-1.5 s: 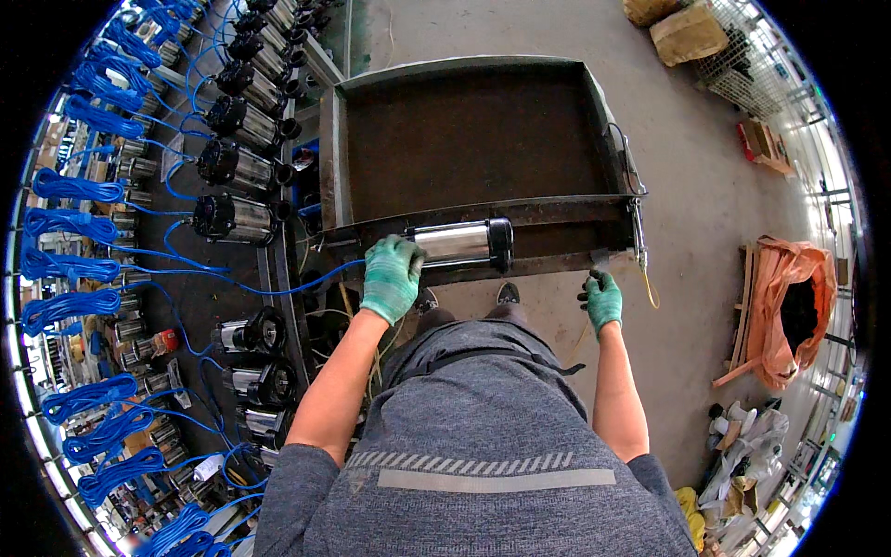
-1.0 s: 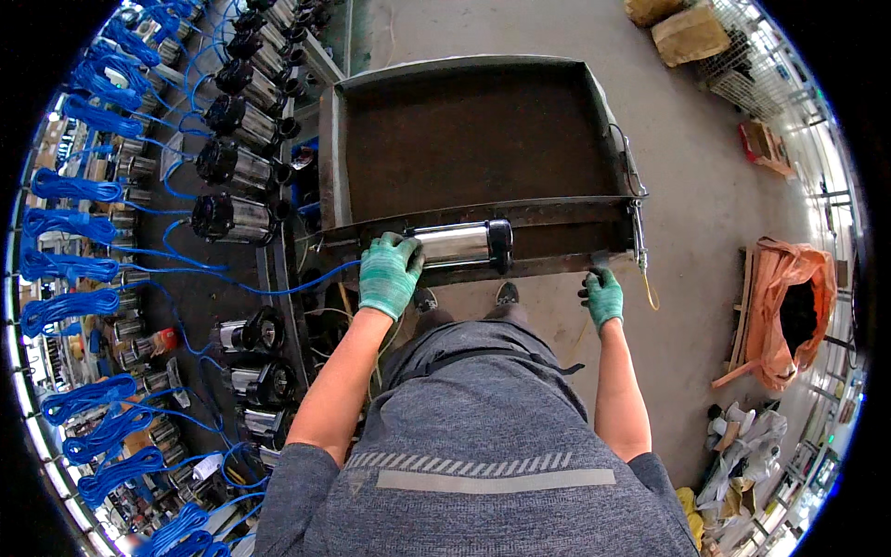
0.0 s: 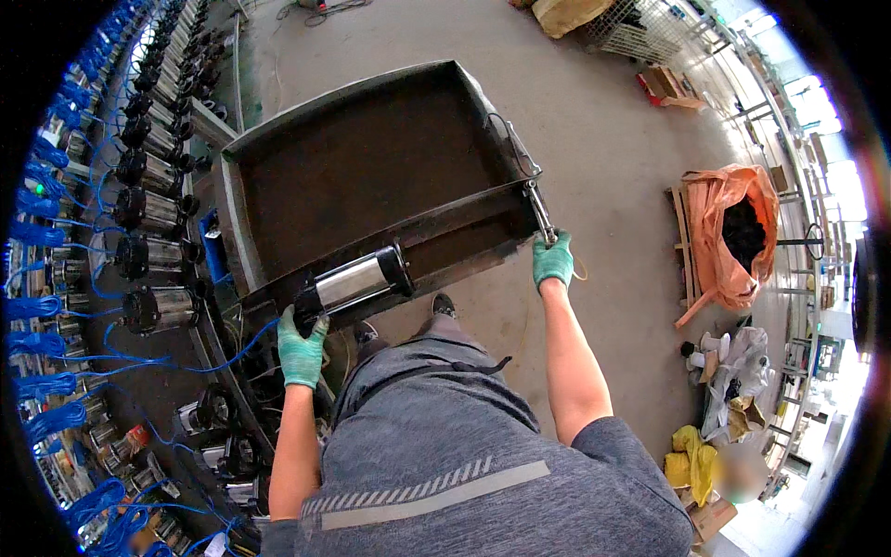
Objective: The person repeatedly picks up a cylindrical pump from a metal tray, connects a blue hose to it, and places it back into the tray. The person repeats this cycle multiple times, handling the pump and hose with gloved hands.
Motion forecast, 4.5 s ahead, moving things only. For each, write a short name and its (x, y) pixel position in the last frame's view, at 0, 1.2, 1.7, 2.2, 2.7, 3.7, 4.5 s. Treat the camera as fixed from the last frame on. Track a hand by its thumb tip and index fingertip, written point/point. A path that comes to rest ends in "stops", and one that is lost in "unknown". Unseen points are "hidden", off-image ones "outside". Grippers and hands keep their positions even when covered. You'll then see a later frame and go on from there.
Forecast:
right hand: (540, 240)/(555, 236) (438, 258)/(433, 254) (435, 258)/(429, 254) (429, 246)/(435, 250) (433, 245)/(438, 266) (432, 241)/(438, 243) (445, 260)/(432, 247)

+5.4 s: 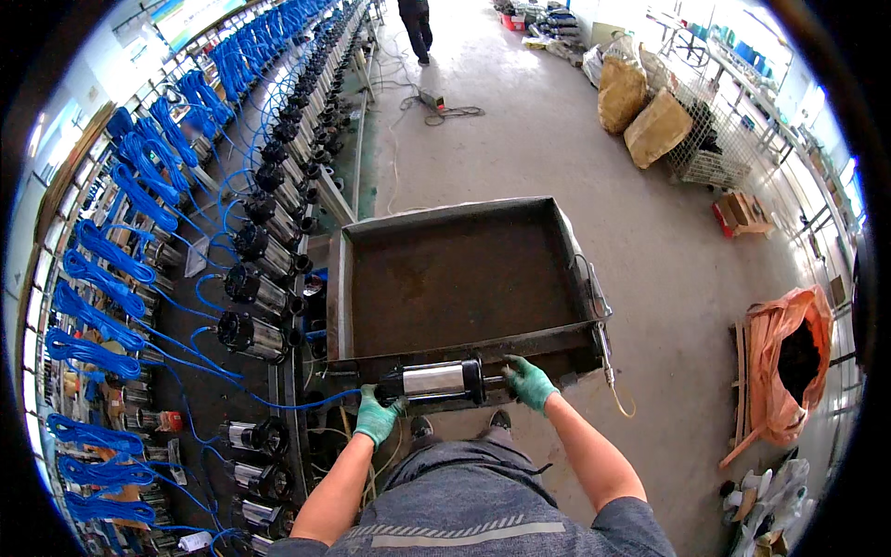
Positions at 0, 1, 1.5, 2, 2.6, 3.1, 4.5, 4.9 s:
metal air chuck with yellow hose: (606, 354) (606, 354) (602, 335) (553, 398) (535, 404) (534, 404) (598, 355) (598, 355)
left hand: (406, 400)/(385, 383) (399, 398)/(378, 381) (400, 399)/(380, 383) (400, 399)/(379, 384) (403, 400)/(377, 383) (402, 400)/(378, 383) (330, 387)/(334, 367) (335, 380)/(334, 374)
right hand: (505, 374)/(504, 362) (515, 357)/(518, 361) (589, 334)/(610, 328) (536, 364)/(535, 364) (526, 363)/(522, 368) (525, 362)/(521, 368) (452, 354)/(462, 349) (459, 350)/(468, 347)

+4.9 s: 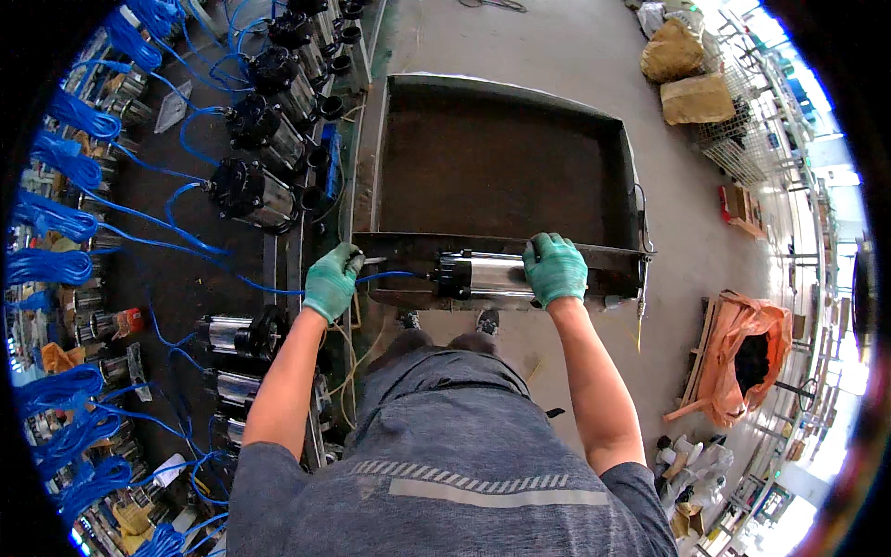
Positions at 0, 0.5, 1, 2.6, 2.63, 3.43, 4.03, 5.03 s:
T-handle metal rod: (370, 260) (414, 267) (414, 273) (411, 273) (413, 273) (406, 268) stops
left hand: (362, 259)/(359, 250) (396, 259)/(400, 259) (395, 260)/(404, 268) (409, 282)/(392, 279) (413, 283)/(394, 284) (397, 264)/(392, 266) (391, 278)/(379, 268) (385, 268)/(389, 261)

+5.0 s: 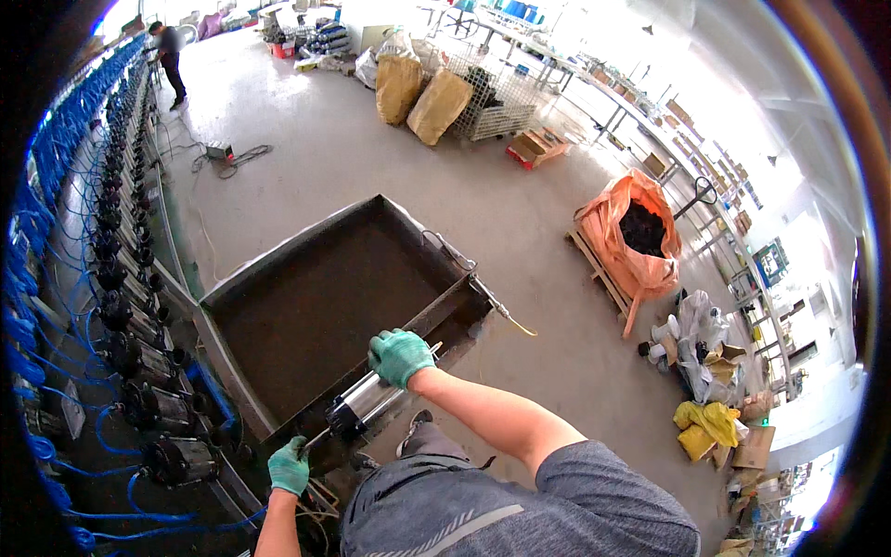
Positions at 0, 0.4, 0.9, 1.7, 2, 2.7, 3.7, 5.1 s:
steel cylindrical pump with black end caps: (370, 397) (371, 394) (383, 386) (389, 374) (389, 374) (372, 394) (370, 398) (363, 402)
T-handle metal rod: (316, 439) (314, 441) (301, 449) (312, 441) stops
metal air chuck with yellow hose: (490, 297) (490, 297) (490, 297) (443, 323) (387, 405) (310, 483) (300, 476) (488, 293)
left hand: (304, 450)/(302, 443) (309, 450)/(305, 454) (284, 446)/(293, 447) (383, 415)/(354, 400) (369, 390)/(348, 378) (274, 456)/(290, 461) (277, 457)/(291, 465) (327, 479)/(317, 477)
right hand: (373, 355)/(379, 350) (372, 357)/(378, 352) (363, 364)/(366, 358) (449, 360)/(443, 350) (405, 422)/(390, 413) (384, 358)/(380, 354) (383, 366)/(380, 361) (490, 307)/(494, 306)

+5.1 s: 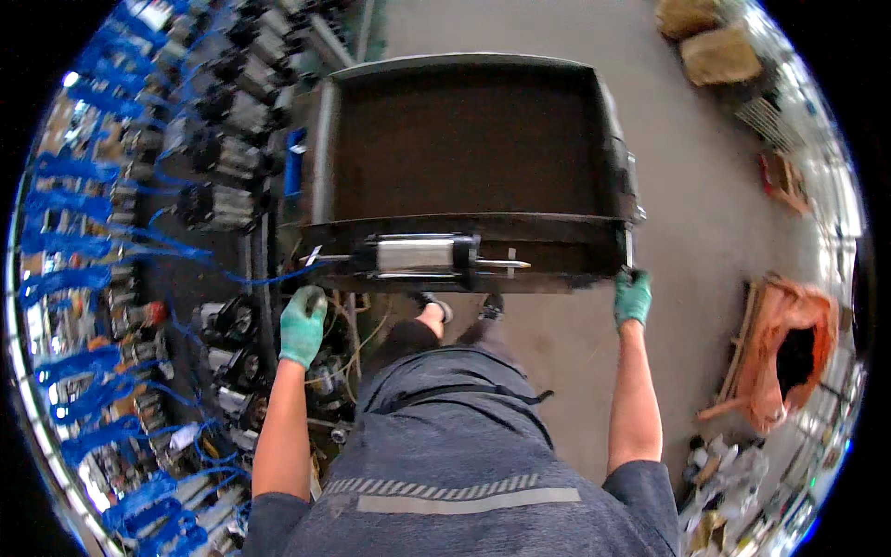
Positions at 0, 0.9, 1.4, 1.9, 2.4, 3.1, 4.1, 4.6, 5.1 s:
steel cylindrical pump with black end caps: (415, 255) (459, 225) (465, 168) (450, 171) (443, 175) stops
blue cable: (259, 281) (289, 277) (284, 222) (289, 229) (288, 227) (287, 221) (286, 214) (285, 210) (286, 206)
T-handle metal rod: (327, 259) (335, 218) (382, 175) stops
metal air chuck with yellow hose: (629, 256) hidden hidden hidden hidden hidden hidden hidden (624, 227)
left hand: (321, 300)/(317, 292) (276, 283)/(273, 281) (355, 205)/(354, 203) (351, 194)/(347, 206) stops
right hand: (621, 271)/(627, 273) (519, 204)/(512, 198) (492, 155)/(496, 145) (478, 164)/(479, 146) (504, 152)/(510, 138) (582, 184)/(591, 192) (578, 187)/(588, 195) stops

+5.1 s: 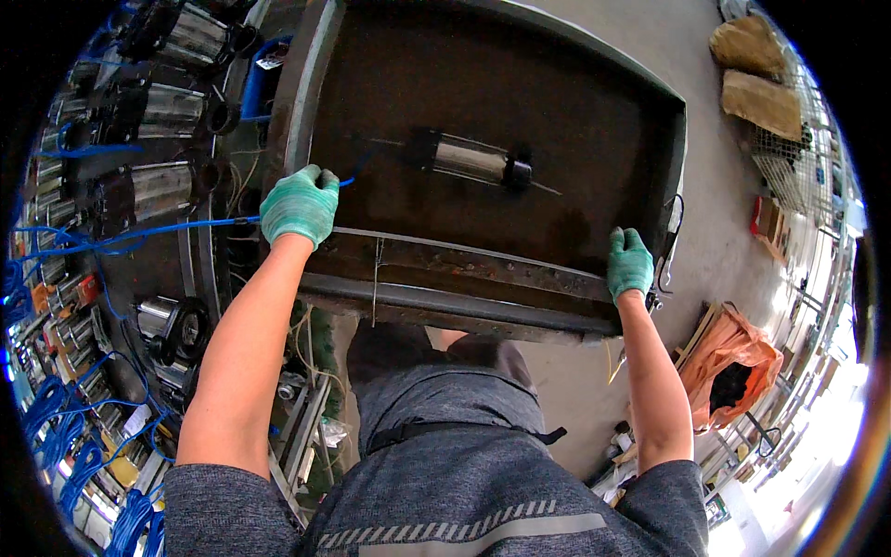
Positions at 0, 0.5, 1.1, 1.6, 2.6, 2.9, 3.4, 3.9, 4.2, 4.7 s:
steel cylindrical pump with black end caps: (471, 159) (471, 159) (471, 159) (471, 159) (471, 159) (471, 159) (489, 176) (481, 180) (473, 184) (469, 186)
blue cable: (246, 220) (253, 218) (254, 220) (254, 219) (267, 227) (435, 230) (490, 247) stops
T-handle metal rod: (386, 142) (386, 142) (386, 142) (386, 142) hidden hidden hidden (484, 188) (471, 194) (469, 196)
left hand: (328, 172)/(319, 184) (327, 172)/(317, 183) (326, 172)/(315, 182) (326, 172)/(314, 182) (309, 173)/(303, 167) (401, 169)/(400, 153) (504, 163)/(496, 159) (472, 174)/(462, 169) (456, 183)/(444, 180) (453, 186)/(441, 183)

